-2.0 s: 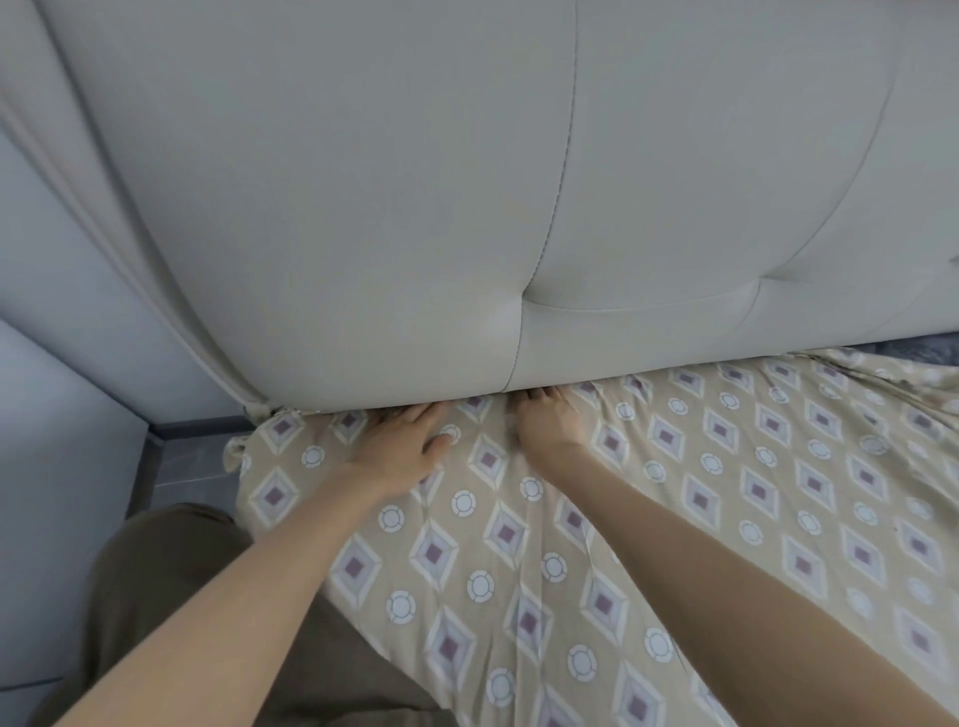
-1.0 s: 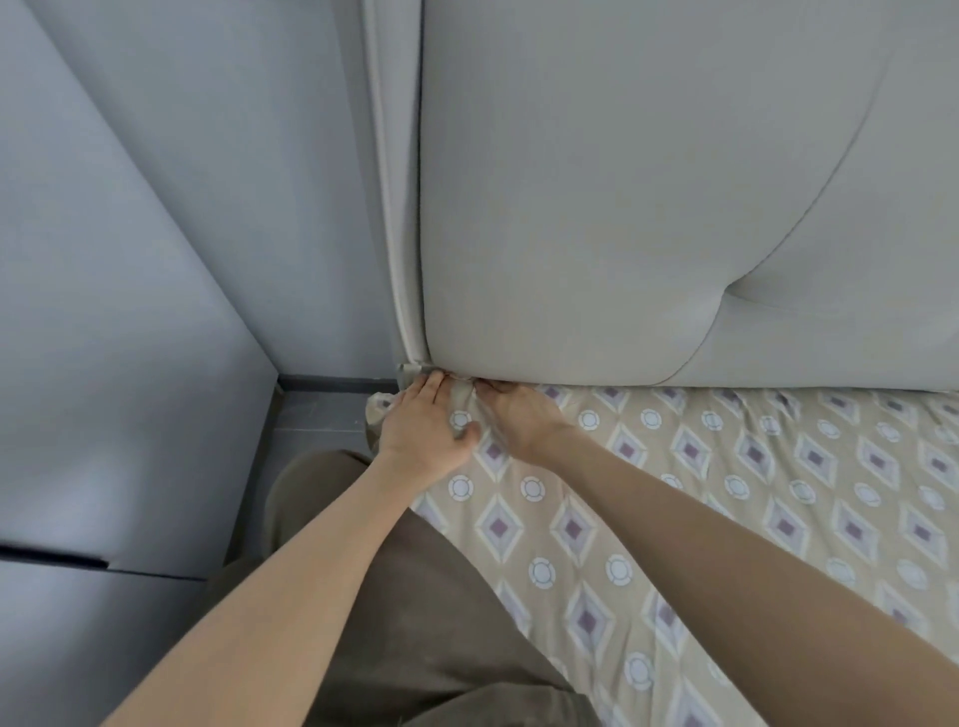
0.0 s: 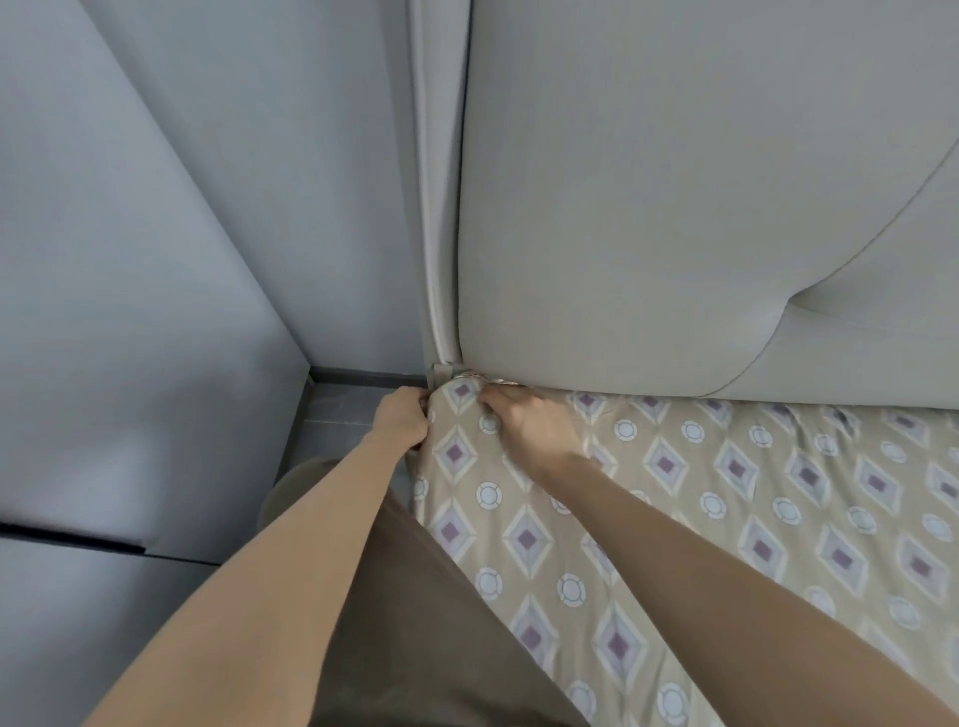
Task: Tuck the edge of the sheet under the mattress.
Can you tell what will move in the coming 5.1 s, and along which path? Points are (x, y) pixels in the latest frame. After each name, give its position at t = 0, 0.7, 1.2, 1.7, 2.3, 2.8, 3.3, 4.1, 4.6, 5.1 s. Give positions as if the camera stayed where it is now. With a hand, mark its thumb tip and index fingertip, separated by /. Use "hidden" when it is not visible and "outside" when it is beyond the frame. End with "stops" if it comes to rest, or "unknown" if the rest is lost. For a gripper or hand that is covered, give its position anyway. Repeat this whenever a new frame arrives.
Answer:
beige diamond-patterned bed sheet: (719, 532) (699, 524) (727, 534) outside stops
left hand: (423, 404)/(431, 398) (419, 394)/(418, 407) (425, 400)/(429, 405) (364, 327)/(384, 308) (140, 37)/outside unknown
right hand: (508, 413)/(485, 393) (496, 406)/(482, 397) (499, 412)/(481, 391) (467, 365)/(430, 335) (257, 132)/(195, 68) unknown

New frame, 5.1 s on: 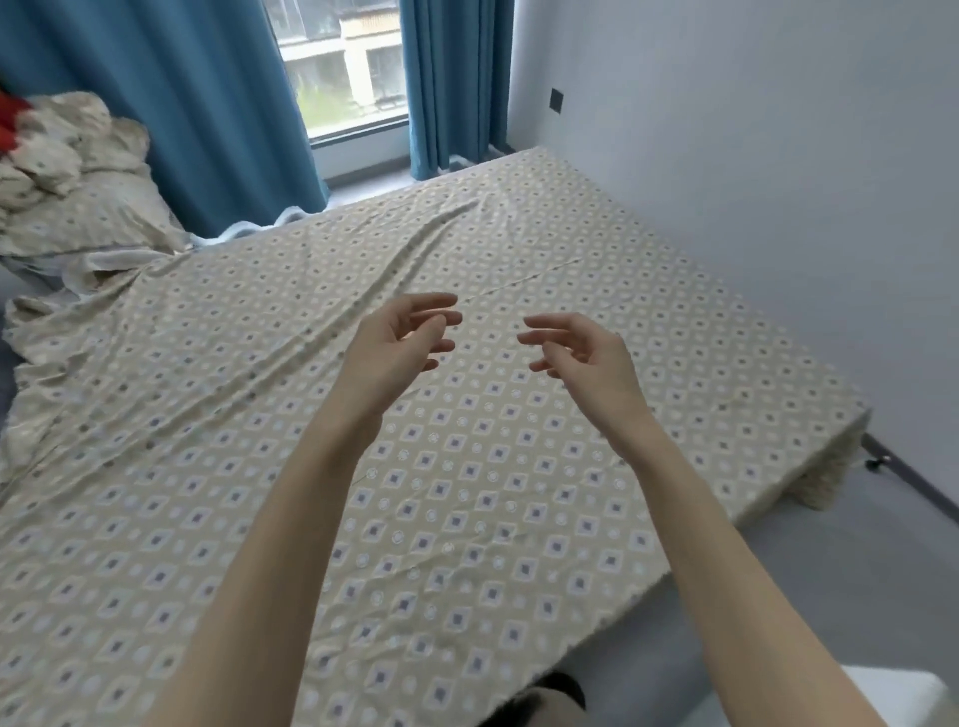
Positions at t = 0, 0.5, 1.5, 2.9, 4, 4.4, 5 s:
left hand: (438, 313)/(458, 293) (700, 215)/(712, 200) outside outside outside outside outside
right hand: (550, 346)/(525, 321) (784, 245)/(765, 227) outside outside outside outside outside

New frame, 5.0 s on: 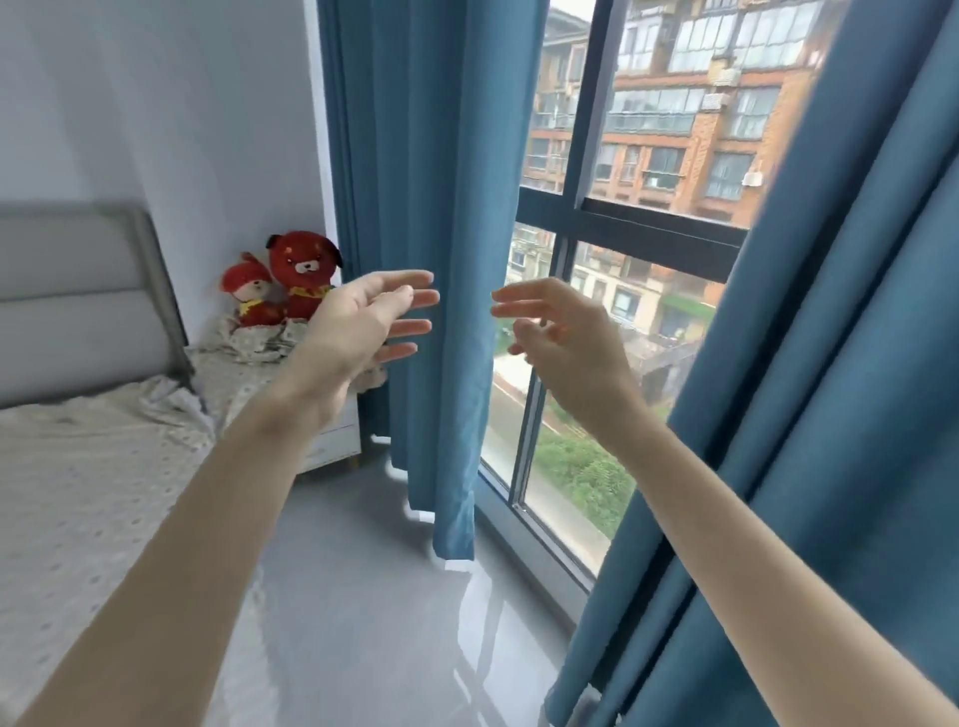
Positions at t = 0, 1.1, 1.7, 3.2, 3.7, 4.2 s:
left hand: (407, 283)/(435, 273) (236, 280)/(233, 275) (172, 296)/(166, 295) (146, 431)/(133, 443) (196, 439)/(171, 456) (191, 435)/(172, 448)
right hand: (528, 325)/(498, 297) (309, 275)/(289, 271) (229, 294)/(213, 297) (140, 404)/(134, 418) (156, 420)/(151, 432) (148, 420)/(146, 427)

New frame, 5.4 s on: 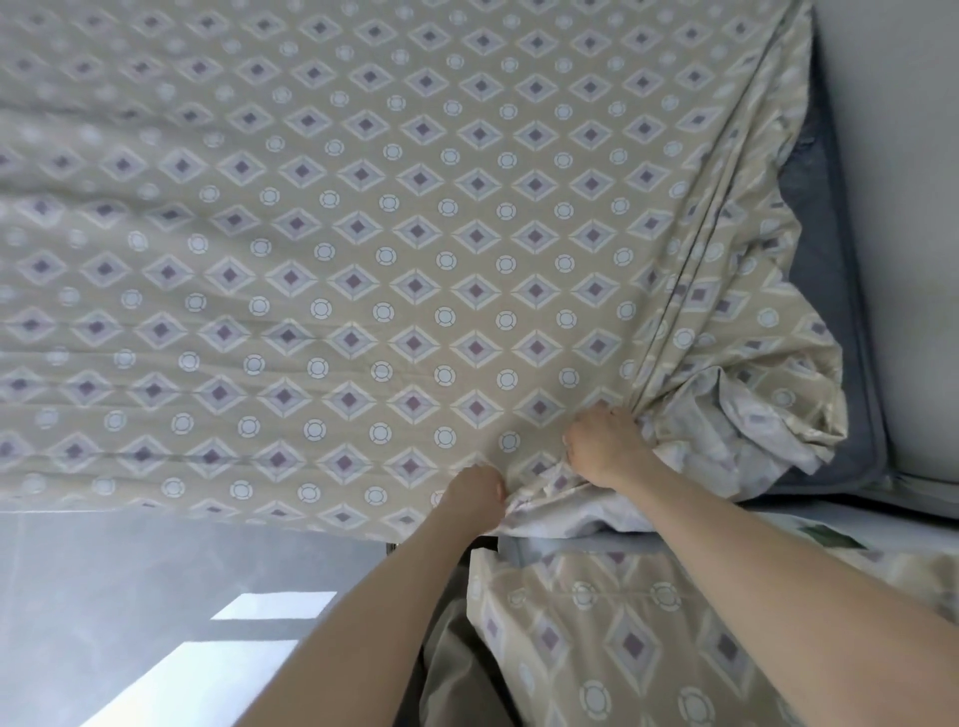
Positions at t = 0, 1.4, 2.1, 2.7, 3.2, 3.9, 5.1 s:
beige diamond-patterned bed sheet: (405, 270) (571, 157) (587, 219) (609, 223) (609, 248) (539, 263) (512, 260)
left hand: (504, 498)/(497, 513) (597, 379)/(611, 369) (591, 385)/(628, 377) (609, 391)/(646, 370) (593, 476)/(644, 426) (558, 487)/(576, 449) (535, 442)/(548, 428)
right hand: (574, 436)/(575, 443) (776, 475)/(773, 481) (671, 435)/(730, 431) (793, 494)/(817, 512) (734, 491)/(783, 526) (705, 422)/(687, 420) (644, 483)/(616, 453)

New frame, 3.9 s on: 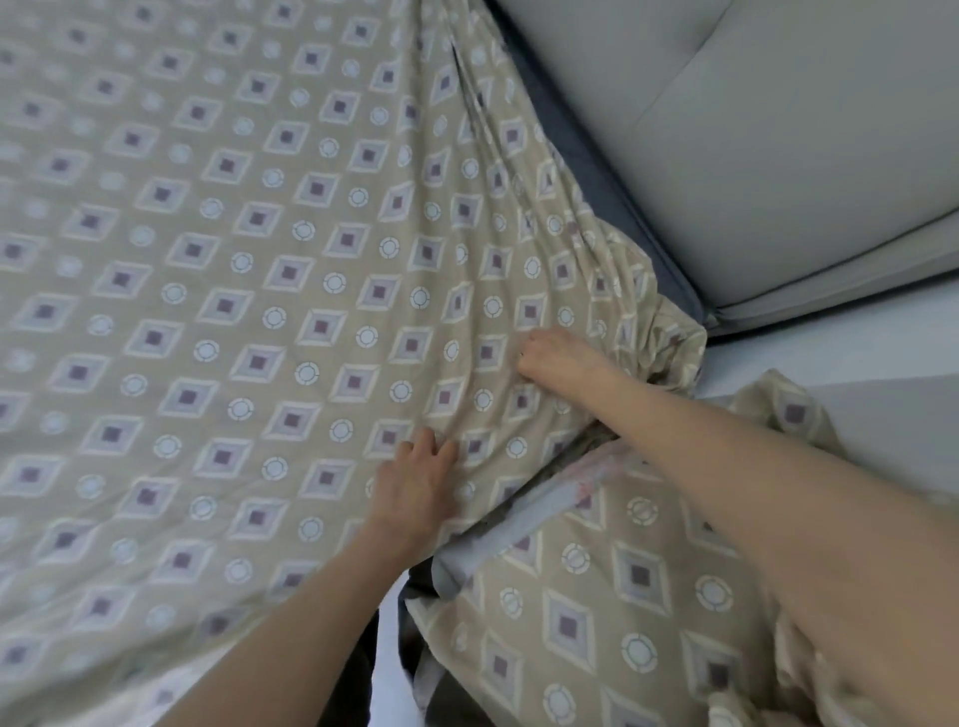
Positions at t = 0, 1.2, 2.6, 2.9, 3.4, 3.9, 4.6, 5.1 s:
beige diamond-patterned bed sheet: (300, 300) (259, 317) outside outside outside outside outside outside
left hand: (447, 502)/(445, 455) (397, 477)/(405, 454) outside outside outside outside outside outside
right hand: (542, 361)/(530, 366) (520, 447)/(484, 434) outside outside outside outside outside outside

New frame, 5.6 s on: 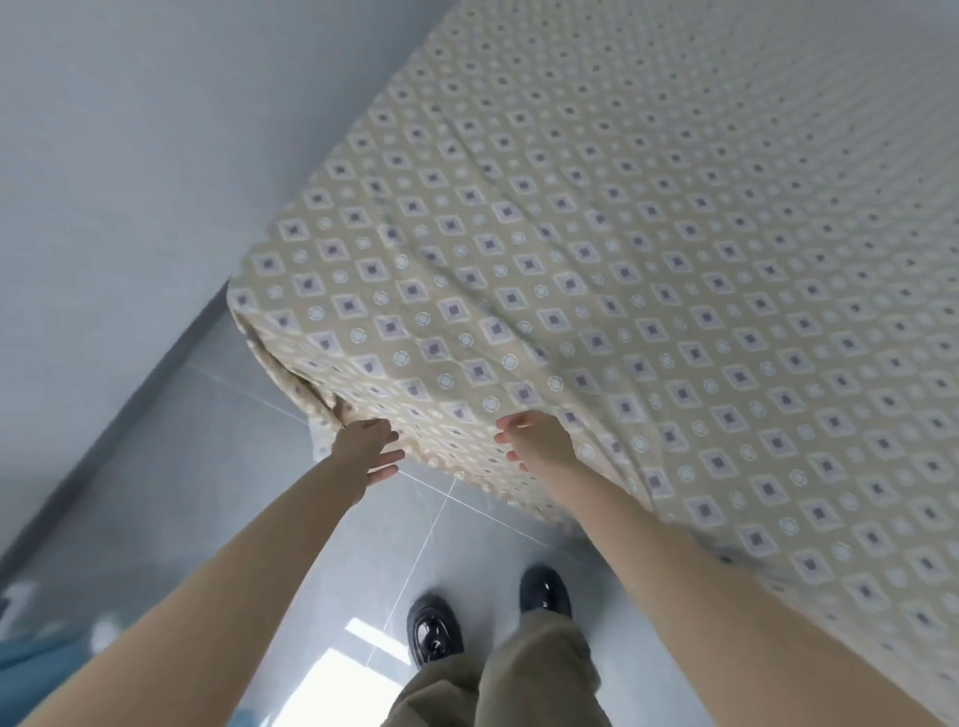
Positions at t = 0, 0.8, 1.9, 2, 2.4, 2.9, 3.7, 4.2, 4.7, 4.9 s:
beige diamond-patterned bed sheet: (644, 285) (523, 199) (472, 256) (475, 259) (465, 251) (418, 238) (408, 237) (416, 228) (479, 94) (479, 94)
left hand: (387, 424)/(392, 420) (326, 317)/(321, 327) (296, 299)/(311, 308) (294, 298)/(308, 308) (283, 306)/(297, 309) (243, 298)/(237, 281) (231, 307)/(225, 308) (227, 299)/(220, 307) (195, 171)/(204, 164) (234, 62)/(245, 58)
right hand: (514, 427)/(494, 423) (407, 329)/(401, 327) (362, 371)/(352, 365) (357, 367)/(356, 368) (347, 360)/(344, 361) (296, 302)/(300, 296) (291, 292)/(303, 269) (298, 301)/(304, 272) (291, 229)/(305, 209) (339, 179)/(360, 153)

